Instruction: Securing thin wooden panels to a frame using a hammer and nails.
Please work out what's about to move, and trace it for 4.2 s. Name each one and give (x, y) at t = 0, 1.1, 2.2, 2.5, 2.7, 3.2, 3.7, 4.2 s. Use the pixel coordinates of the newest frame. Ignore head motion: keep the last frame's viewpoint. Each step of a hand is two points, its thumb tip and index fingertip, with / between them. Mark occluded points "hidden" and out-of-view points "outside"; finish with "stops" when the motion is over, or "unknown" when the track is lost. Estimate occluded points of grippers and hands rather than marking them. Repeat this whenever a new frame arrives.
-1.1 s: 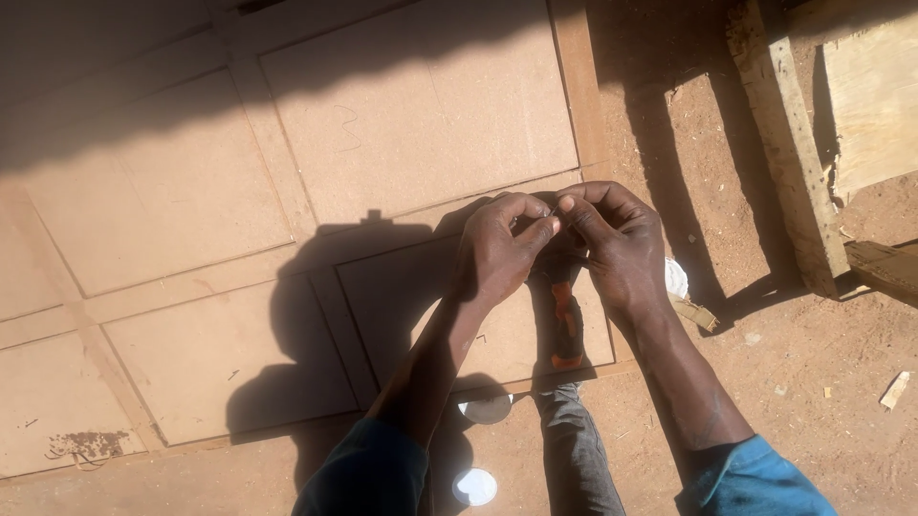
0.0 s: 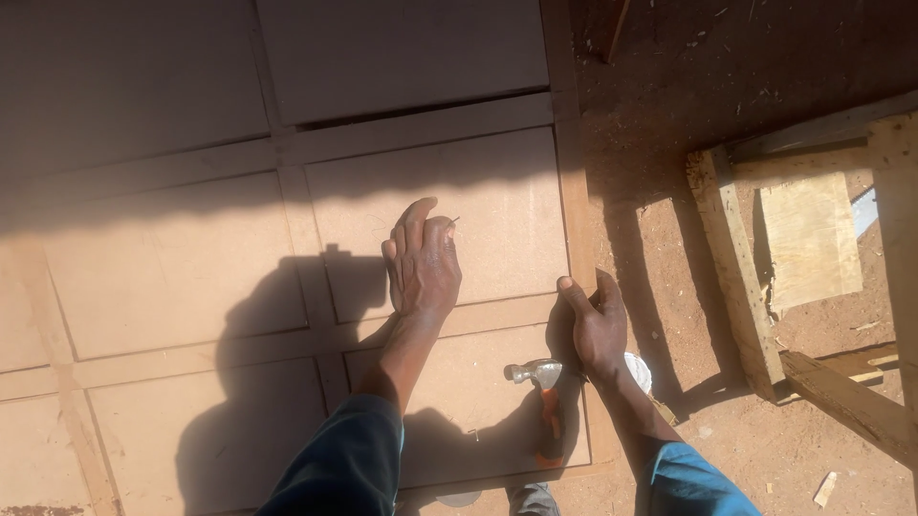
small metal nail: (453, 221) (456, 220) (491, 233) (502, 238) (504, 237) (510, 239) (511, 243) (515, 268)
left hand: (445, 231)/(445, 232) (449, 234)/(448, 239) (493, 227)/(502, 229) (494, 235)/(502, 239) (497, 235)/(504, 239) (501, 239)/(508, 244) (505, 247)/(513, 255) (508, 260)/(517, 272)

